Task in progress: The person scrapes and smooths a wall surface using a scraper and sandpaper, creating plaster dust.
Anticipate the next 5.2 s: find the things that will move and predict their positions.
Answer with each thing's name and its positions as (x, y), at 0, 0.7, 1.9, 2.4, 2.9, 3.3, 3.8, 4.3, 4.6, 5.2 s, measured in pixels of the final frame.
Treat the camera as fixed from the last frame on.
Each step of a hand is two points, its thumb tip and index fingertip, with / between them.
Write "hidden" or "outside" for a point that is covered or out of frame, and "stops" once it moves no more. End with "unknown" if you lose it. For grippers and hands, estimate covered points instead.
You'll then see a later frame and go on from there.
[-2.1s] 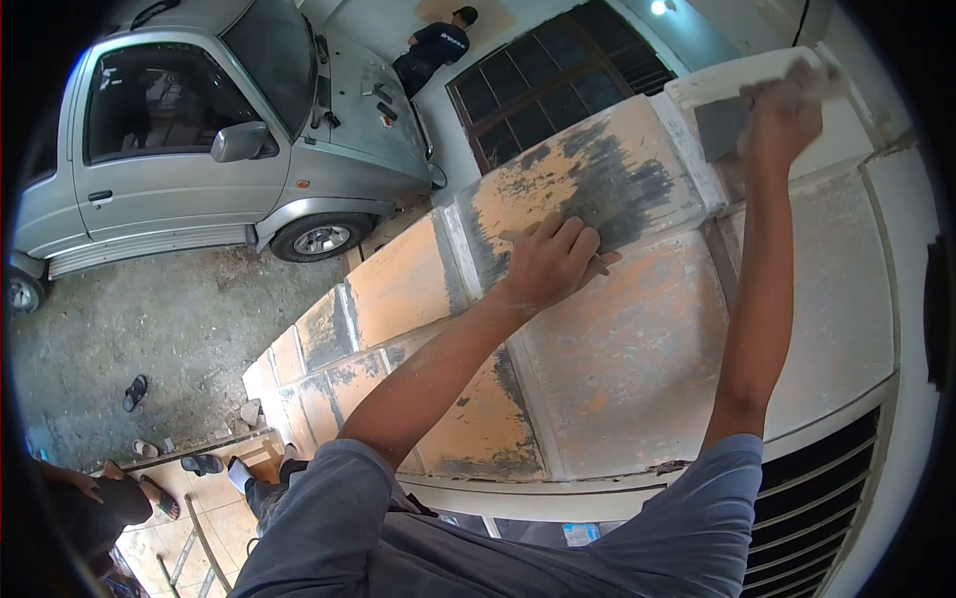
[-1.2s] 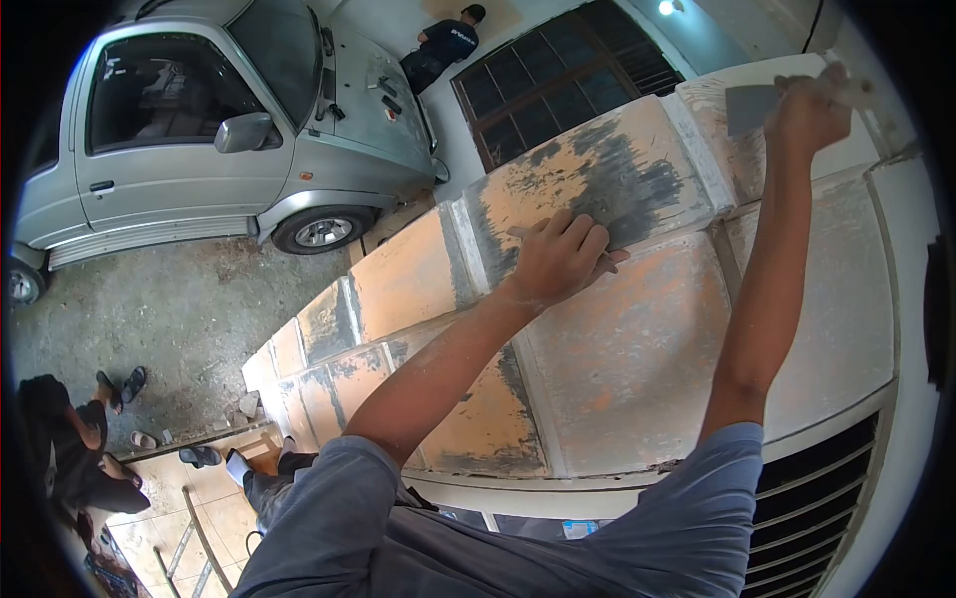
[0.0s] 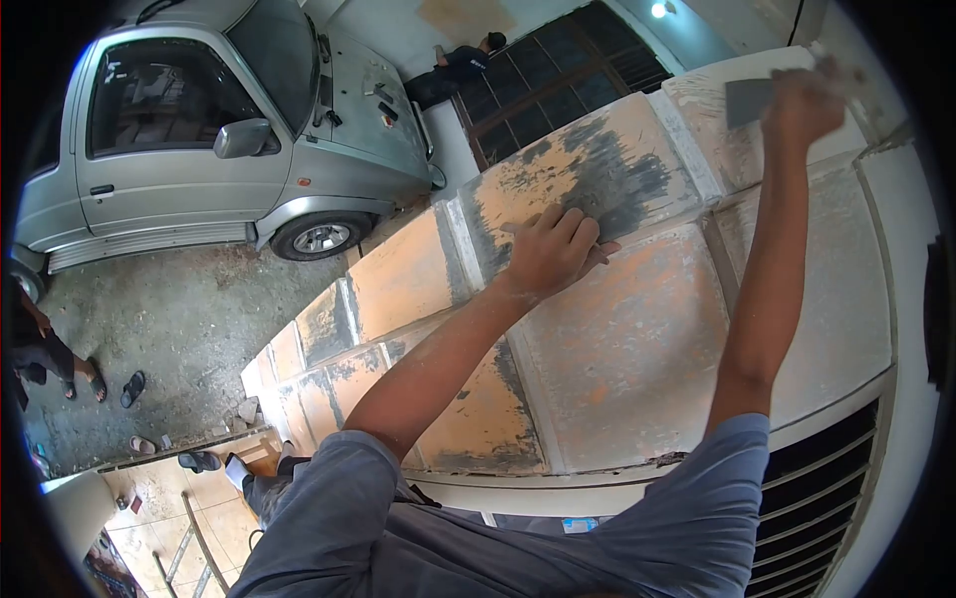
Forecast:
metal scraper with cream handle: (769, 97) (713, 80) (747, 78) (749, 77) (706, 84) (719, 418) (556, 348) (540, 400) (520, 421) (516, 415)
folded piece of sandpaper: (597, 247) (595, 248) (595, 249) (594, 246) (594, 245) (486, 183) (597, 309) (532, 392) (511, 414) (503, 408)
left hand: (610, 251)/(586, 238) (609, 248)/(583, 235) (610, 250)/(584, 236) (613, 246)/(586, 238) (611, 244)/(588, 239) (505, 180)/(490, 174) (607, 334)/(610, 299) (798, 249)/(818, 186) (674, 87)/(642, 40) (763, 225)/(788, 179)
right hand: (801, 52)/(795, 45) (734, 33)/(740, 28) (774, 32)/(784, 27) (768, 29)/(756, 30) (747, 36)/(733, 42) (728, 420)/(721, 413) (531, 374)/(524, 352) (524, 411)/(528, 404) (508, 431)/(514, 418) (497, 424)/(496, 415)

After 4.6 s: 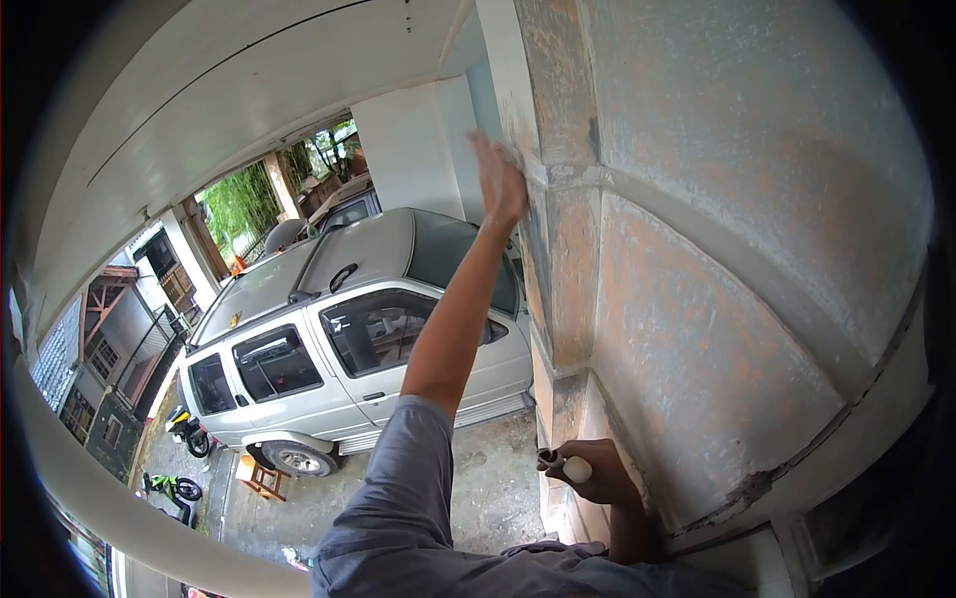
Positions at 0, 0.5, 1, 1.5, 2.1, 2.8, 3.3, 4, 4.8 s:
metal scraper with cream handle: (565, 465) (569, 462) (559, 449) (488, 441) (485, 413) (543, 240) (535, 226) (570, 277) (496, 202)
folded piece of sandpaper: (547, 457) (552, 455) (490, 442) (421, 423) (463, 373) (510, 204) (544, 204) (505, 234) (559, 313)
left hand: (498, 141)/(480, 135) (558, 138)/(533, 76) (459, 429)/(515, 361) (348, 421)/(377, 433) (476, 381)/(477, 400) (518, 204)/(522, 210) (569, 225)/(542, 185) (507, 224)/(518, 218) (486, 147)/(510, 157)
right hand: (551, 474)/(549, 461) (545, 469)/(548, 462) (530, 449)/(526, 435) (470, 451)/(461, 421) (472, 436)/(450, 438) (522, 226)/(545, 215) (521, 215)/(538, 215) (560, 265)/(572, 252) (545, 307)/(573, 281)

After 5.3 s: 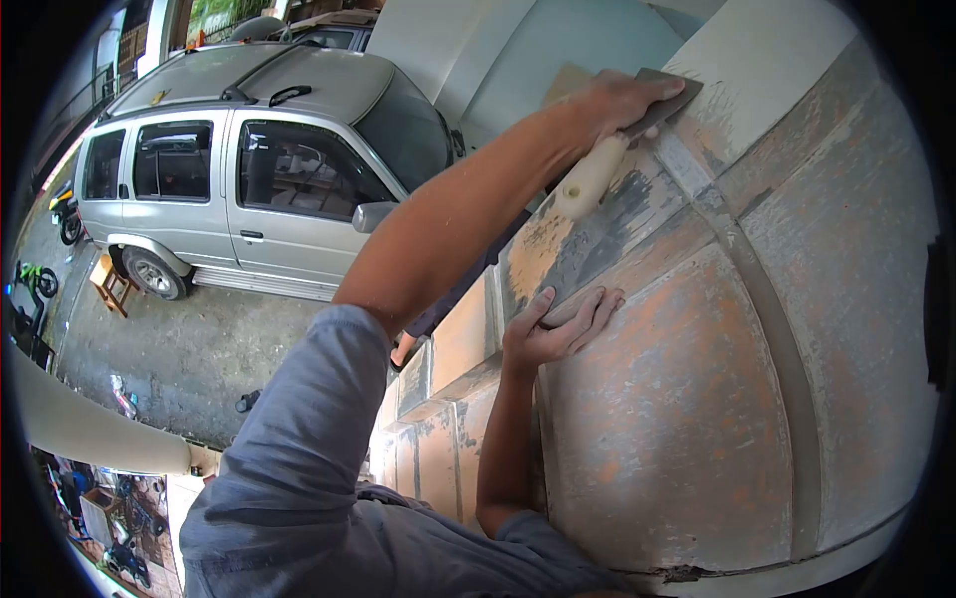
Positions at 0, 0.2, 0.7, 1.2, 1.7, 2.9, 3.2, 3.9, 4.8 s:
metal scraper with cream handle: (627, 132) (602, 148) (616, 152) (632, 137) (630, 160) (666, 114) (676, 129) (683, 114) (678, 113)
left hand: (684, 88)/(664, 124) (679, 122)/(644, 149) (687, 103)/(661, 145) (687, 98)/(665, 136) (696, 120)/(664, 154) (657, 127)/(667, 112) (647, 132)/(653, 125) (650, 125)/(653, 117) (651, 120)/(651, 117)

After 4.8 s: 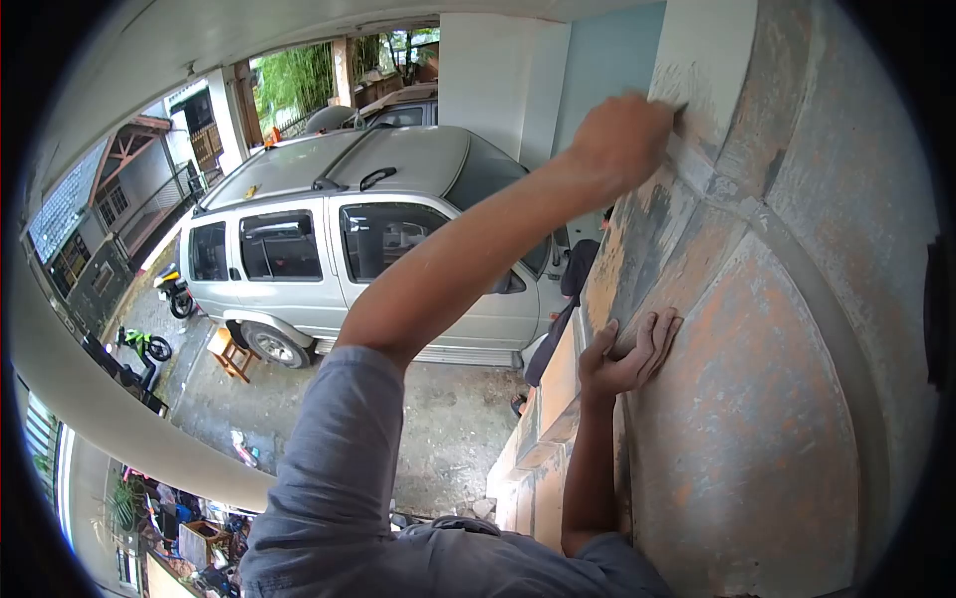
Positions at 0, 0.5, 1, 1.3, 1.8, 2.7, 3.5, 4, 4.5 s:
metal scraper with cream handle: (672, 114) (684, 114) (683, 71) (680, 71) (537, 295) (751, 265) (756, 30) (736, 61) (676, 95)
folded piece of sandpaper: (627, 338) (629, 337) (626, 340) (625, 342) hidden hidden (614, 258) (616, 259) (623, 256)
left hand: (649, 132)/(652, 129) (656, 137)/(661, 128) (661, 113)/(661, 111) (661, 108)/(660, 104) (547, 267)/(559, 284) (693, 257)/(667, 212) (703, 228)/(696, 199) stops
right hand: (623, 322)/(652, 312) (619, 322)/(649, 313) (617, 322)/(652, 312) (614, 321)/(651, 311) (606, 372)/(633, 339) (727, 202)/(747, 240) (741, 47)/(775, 30) (716, 54)/(752, 38) (661, 82)/(685, 59)

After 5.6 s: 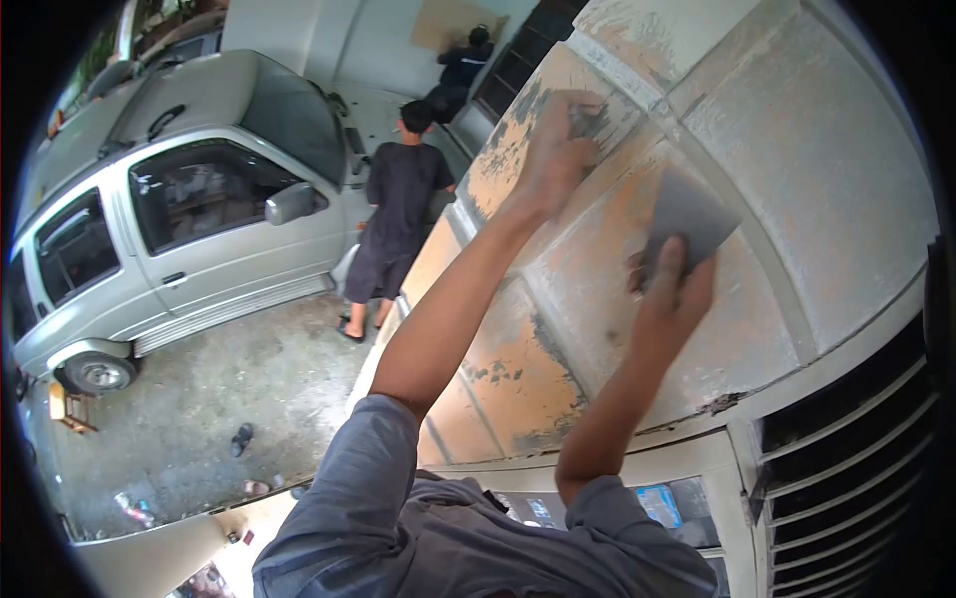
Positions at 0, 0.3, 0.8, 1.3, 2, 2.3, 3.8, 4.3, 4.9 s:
metal scraper with cream handle: (672, 251) (558, 302) (502, 314) (517, 334) (514, 330) (521, 318) hidden (510, 269) (507, 278)
folded piece of sandpaper: (580, 123) (518, 243) (457, 290) (480, 328) (480, 350) (486, 327) hidden (629, 88) outside
left hand: (597, 152)/(597, 108) (524, 279)/(530, 228) (469, 304)/(465, 271) (491, 340)/(487, 323) (489, 355)/(490, 337) (479, 312)/(489, 300) unknown
right hand: (674, 235)/(668, 229) (535, 296)/(554, 277) (470, 326)/(488, 285) (501, 356)/(496, 313) (503, 362)/(492, 318) (499, 334)/(509, 300) unknown

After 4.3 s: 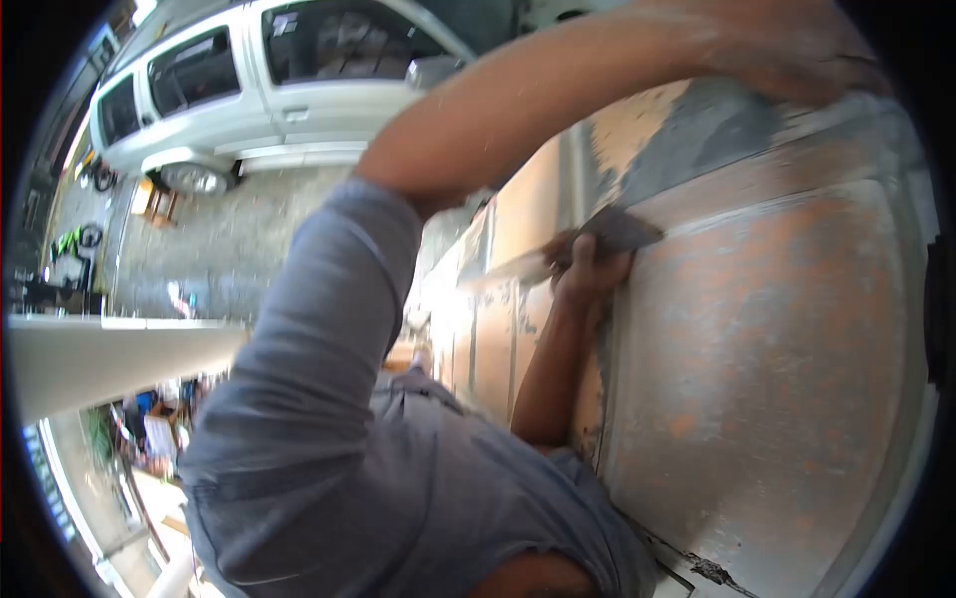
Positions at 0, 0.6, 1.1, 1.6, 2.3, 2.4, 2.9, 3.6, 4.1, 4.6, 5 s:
metal scraper with cream handle: (600, 239) (588, 248) (587, 244) (589, 247) (581, 251) (584, 249) (585, 246) (582, 240) stops
right hand: (583, 230)/(585, 228) (579, 241)/(575, 238) (579, 240)/(571, 243) (579, 242)/(570, 244) (575, 239)/(568, 241) (575, 240)/(566, 243) (572, 241)/(573, 228) (564, 238)/(564, 232) stops

